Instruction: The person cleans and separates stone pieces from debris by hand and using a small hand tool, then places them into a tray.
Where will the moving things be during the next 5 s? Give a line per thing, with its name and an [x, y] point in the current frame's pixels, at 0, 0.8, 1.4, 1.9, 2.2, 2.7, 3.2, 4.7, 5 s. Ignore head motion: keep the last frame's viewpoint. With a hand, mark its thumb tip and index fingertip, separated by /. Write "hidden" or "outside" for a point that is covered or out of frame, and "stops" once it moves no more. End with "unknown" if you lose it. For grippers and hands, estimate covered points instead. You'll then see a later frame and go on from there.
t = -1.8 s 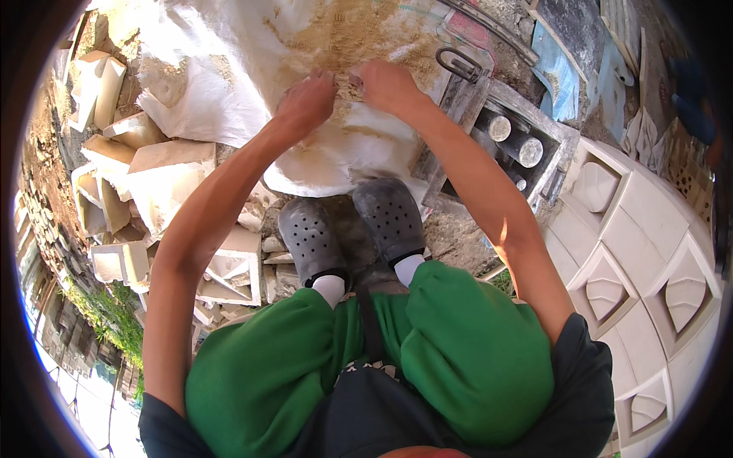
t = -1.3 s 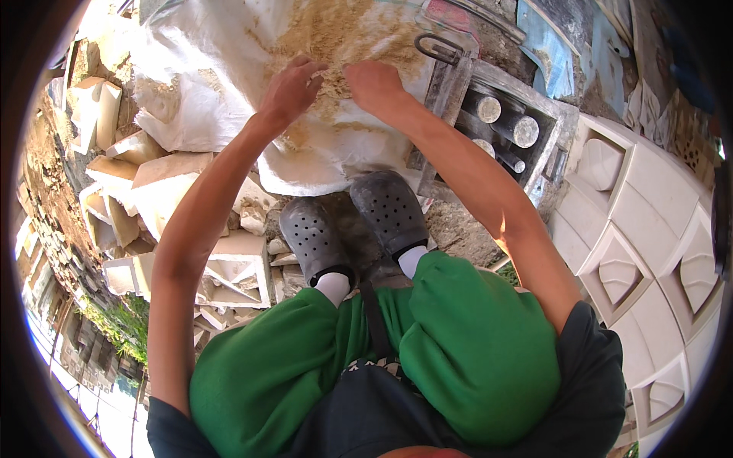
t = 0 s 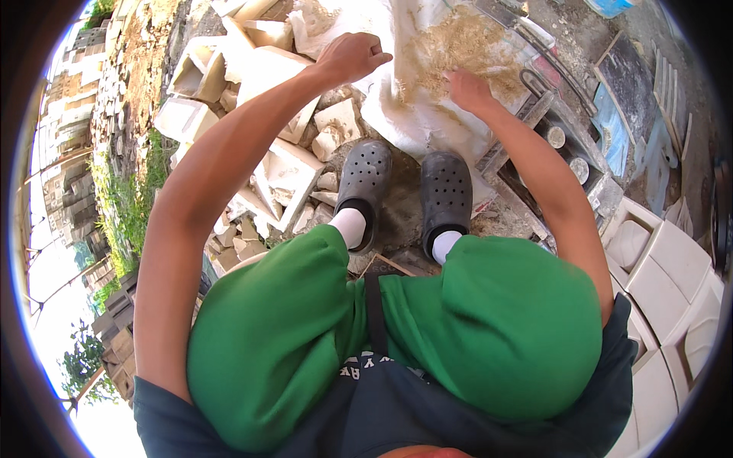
small pale stone piece: hidden hidden [347, 147] [397, 116] [384, 110] [410, 102] [439, 83] [427, 94] [428, 90]
long flat metal chisel: [555, 63] [555, 63] [555, 63] [555, 63] [555, 63] [555, 63] [555, 63] [532, 43] [531, 43]
left hand: [388, 58]/[372, 59] [338, 98]/[337, 100] [326, 121]/[331, 118] [364, 113]/[371, 105] [363, 84]/[376, 94] [398, 93]/[390, 100] [405, 133]/[402, 96] [414, 94]/[432, 79] [418, 98]/[432, 80]
right hand: [450, 81]/[449, 75] [395, 96]/[397, 96] [351, 156]/[345, 129] [401, 98]/[385, 109] [383, 99]/[380, 93] [410, 95]/[422, 94] [449, 89]/[455, 88] [560, 87]/[574, 81] [565, 96]/[576, 87]

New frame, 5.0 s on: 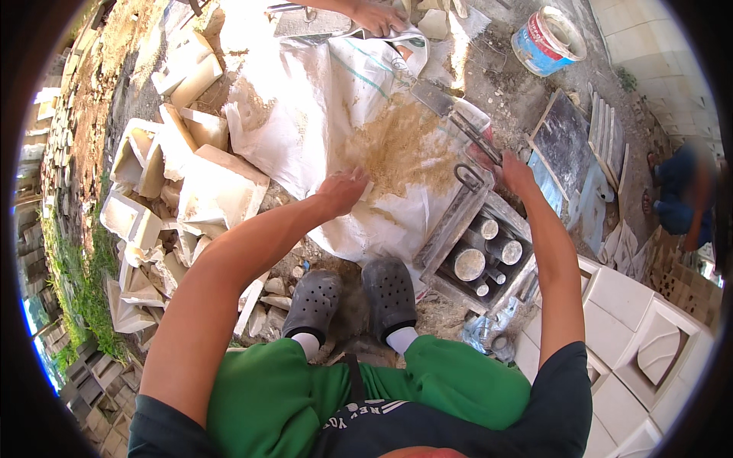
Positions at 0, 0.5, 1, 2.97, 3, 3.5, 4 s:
small pale stone piece: [364, 189] [371, 189] [375, 173] [363, 196] [363, 196] [363, 197] [374, 187]
long flat metal chisel: [467, 127] [495, 148] [507, 129] [475, 205] [476, 205] [481, 195] [485, 203]
left hand: [355, 198]/[368, 177] [367, 201]/[363, 178] [373, 190]/[366, 165] [357, 211]/[360, 184] [357, 211]/[360, 184] [356, 215]/[356, 178] [370, 198]/[372, 172]
right hand: [498, 170]/[509, 157] [527, 195]/[538, 180] [551, 141]/[542, 136] [453, 174]/[459, 193] [454, 172]/[460, 192] [476, 161]/[486, 188] [496, 169]/[502, 199]

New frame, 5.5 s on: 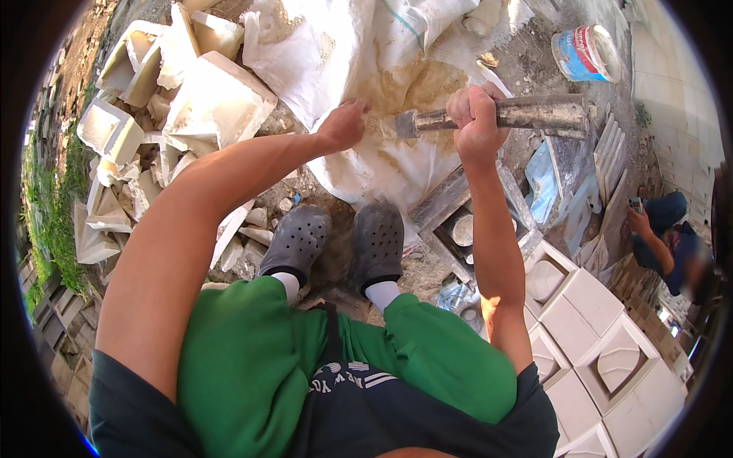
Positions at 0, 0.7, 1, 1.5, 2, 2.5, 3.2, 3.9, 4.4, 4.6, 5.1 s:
small pale stone piece: [387, 126] [387, 126] [387, 126] [387, 126] [390, 129] [336, 109] hidden hidden hidden hidden hidden
long flat metal chisel: [495, 114] [490, 114] [523, 125] [484, 121] [495, 156] [478, 140] [299, 144] [156, 127] [129, 135] [119, 128] [169, 170]
left hand: [359, 118]/[363, 109] [363, 102]/[368, 97] [363, 101]/[366, 99] [368, 104]/[373, 100] [386, 136]/[387, 118] [341, 118]/[333, 92] [289, 157]/[282, 145] [111, 155]/[140, 135] [104, 211]/[111, 186] [93, 205]/[104, 194] [118, 145]/[132, 149]
right hand: [472, 88]/[481, 114] [475, 88]/[482, 112] [526, 92]/[528, 123] [475, 96]/[481, 121] [482, 132]/[486, 152] [446, 124]/[450, 141] [291, 162]/[310, 162] [155, 127]/[157, 113] [172, 153]/[171, 137] [176, 156]/[176, 142] [167, 156]/[176, 158]

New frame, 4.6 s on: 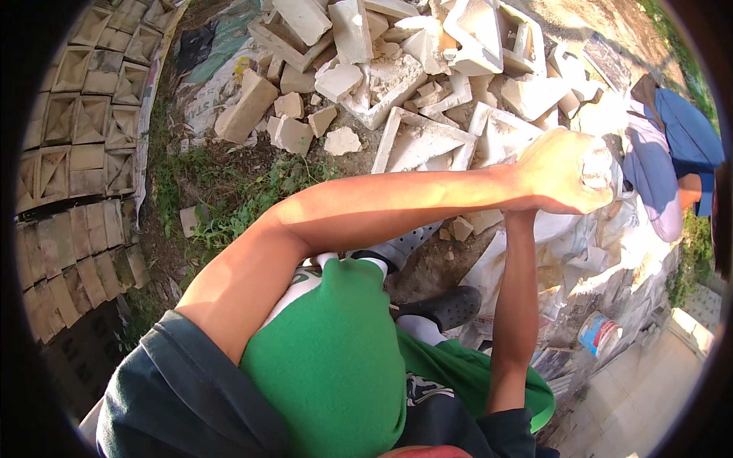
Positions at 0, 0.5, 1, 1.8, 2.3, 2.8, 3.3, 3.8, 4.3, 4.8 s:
long flat metal chisel: [596, 172] [511, 159] [551, 142] [545, 164] [526, 163] [521, 161] [519, 137] [518, 132] [506, 114] [493, 118]
beige wedge-shaped stone chunk: [322, 119] [322, 119] [322, 119] [322, 119] [322, 119] [325, 118] [328, 118] [447, 124] [435, 106] [348, 79]
left hand: [600, 192]/[583, 175] [564, 138]/[552, 143] [569, 159]/[557, 150] [561, 171]/[546, 163] [423, 101]/[419, 105] [346, 120]/[335, 109] [346, 128]/[334, 119] [467, 121]/[458, 130] [442, 99]/[439, 115] [338, 80]/[356, 79]
right hand: [519, 161]/[520, 152] [500, 136]/[493, 142] [514, 145]/[509, 145] [511, 154]/[514, 145] [524, 155]/[527, 146] [482, 164]/[502, 166] [493, 139]/[499, 142] [497, 135]/[501, 139] [496, 125]/[506, 117] [356, 80]/[362, 78]

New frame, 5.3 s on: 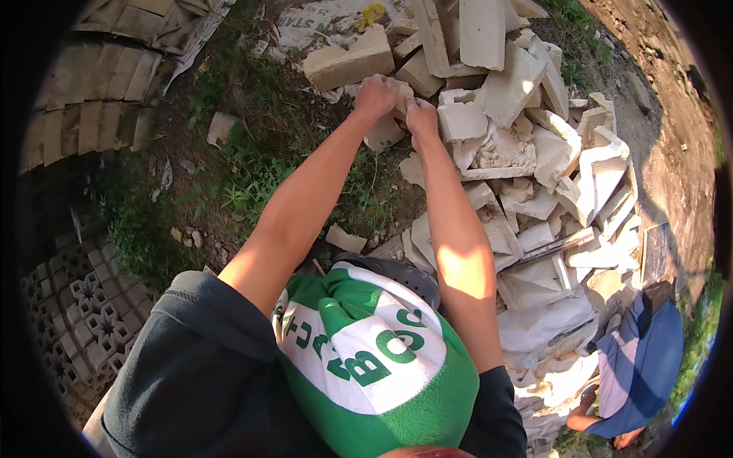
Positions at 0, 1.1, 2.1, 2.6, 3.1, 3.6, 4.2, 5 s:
beige wedge-shaped stone chunk: [400, 95] [408, 92] [414, 131] [513, 208] [491, 353] [464, 368] [446, 342] [464, 378]
beige squarish stone chunk: hidden hidden hidden [508, 228] [475, 355] [448, 366] [426, 336] [438, 347]
large angular broken block piece: [419, 74] [419, 74] [402, 68] [530, 156] [506, 333] [475, 356] [477, 332] [482, 328]
left hand: [393, 84]/[383, 80] [398, 75]/[404, 87] [408, 66]/[374, 48] [515, 137]/[515, 116] [516, 334]/[522, 316] [475, 359]/[479, 343] [466, 321]/[483, 319] [428, 339]/[450, 344]
right hand: [403, 96]/[404, 99] [392, 96]/[427, 87] [400, 142]/[430, 122] [527, 222]/[531, 193] [498, 353]/[499, 336] [465, 367]/[466, 356] [437, 338]/[436, 344] [471, 377]/[460, 368]

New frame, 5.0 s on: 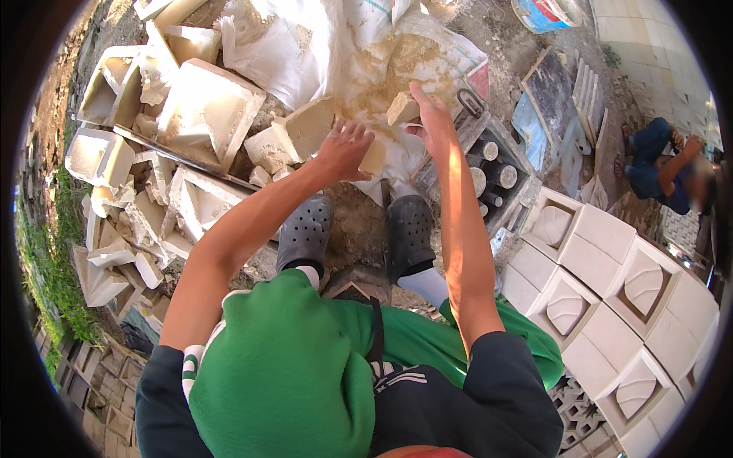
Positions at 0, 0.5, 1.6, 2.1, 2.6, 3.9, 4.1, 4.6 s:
long flat metal chisel: [178, 158] [178, 158] [149, 126] [301, 130] [514, 206] [518, 72] [546, 80] [526, 69]
beige wedge-shaped stone chunk: [402, 109] [385, 89] [385, 89] [385, 89] [386, 85] [425, 169] stops
beige squarish stone chunk: [373, 157] [360, 166] [349, 171] stops
left hand: [367, 173]/[369, 136] [358, 180]/[350, 147] [156, 117]/[158, 131] [260, 125]/[250, 121] [391, 104]/[399, 84] [307, 70]/[318, 48] [317, 120]/[324, 96] [266, 87]/[271, 64]
right hand: [411, 87]/[410, 101] [387, 155]/[386, 157] [170, 148]/[168, 132] [263, 139]/[271, 156] [549, 195]/[529, 216] [534, 21]/[533, 59] [558, 26]/[557, 62] [533, 17]/[541, 60]

